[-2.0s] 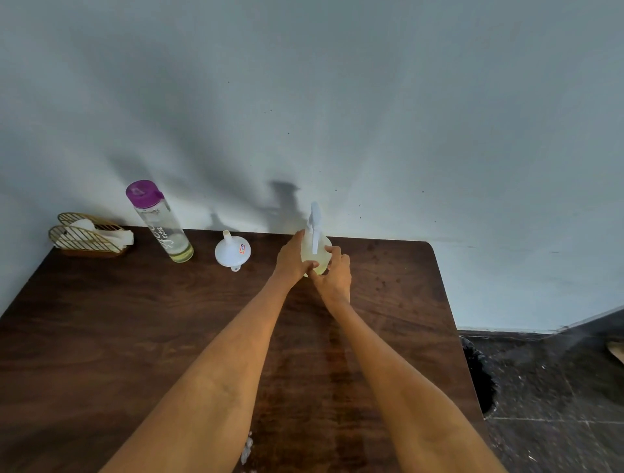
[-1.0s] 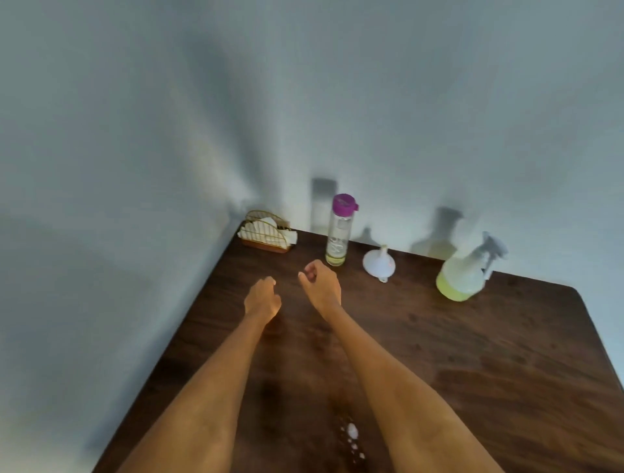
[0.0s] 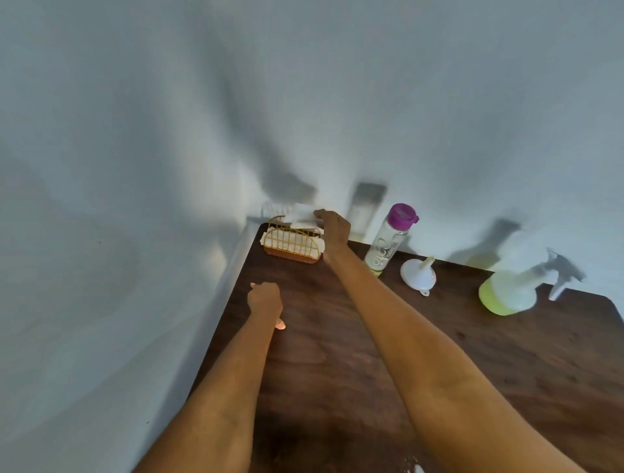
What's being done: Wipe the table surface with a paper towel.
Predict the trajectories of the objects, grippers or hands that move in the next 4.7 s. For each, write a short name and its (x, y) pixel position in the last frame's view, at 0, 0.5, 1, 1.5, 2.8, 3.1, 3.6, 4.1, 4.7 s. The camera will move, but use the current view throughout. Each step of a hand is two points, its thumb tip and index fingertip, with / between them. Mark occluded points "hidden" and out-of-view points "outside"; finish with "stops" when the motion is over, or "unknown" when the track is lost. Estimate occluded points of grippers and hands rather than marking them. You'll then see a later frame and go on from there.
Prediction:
white paper towel: (295, 215) (389, 332) outside outside (454, 463) (390, 438) (492, 425) outside outside
left hand: (276, 307)/(267, 291) (387, 348)/(359, 317) outside outside/(341, 465) outside/(314, 444) (306, 470)/(312, 434) (314, 465)/(322, 436) outside/(328, 466) outside
right hand: (314, 217)/(310, 219) (395, 318)/(398, 321) outside outside outside/(436, 463) (386, 462)/(383, 442) (481, 440)/(475, 424) outside outside

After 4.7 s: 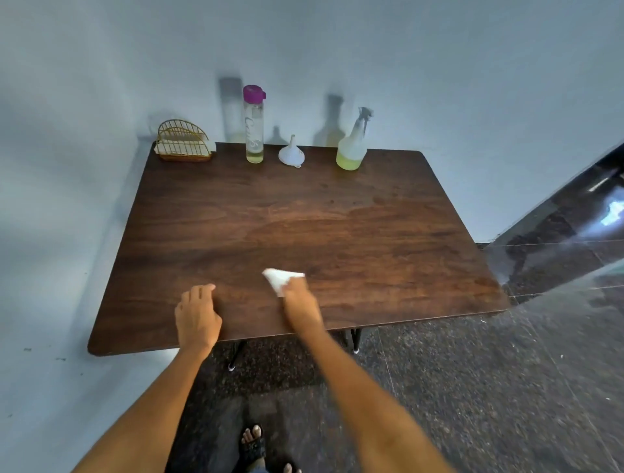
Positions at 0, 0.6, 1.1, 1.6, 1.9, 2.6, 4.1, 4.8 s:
white paper towel: (283, 281) (236, 263) (346, 223) (295, 221) (397, 226) (419, 239) (352, 286) (424, 304)
left hand: (207, 312)/(210, 292) (202, 288)/(201, 269) (203, 252)/(205, 242) (218, 241)/(213, 235) (232, 251)/(226, 245) (280, 270)/(271, 265) (242, 286)/(236, 275) (395, 295)/(390, 274)
right hand: (278, 289)/(281, 282) (234, 278)/(234, 273) (338, 230)/(339, 230) (289, 228)/(297, 227) (394, 231)/(390, 231) (422, 253)/(420, 249) (358, 300)/(353, 296) (446, 303)/(427, 298)

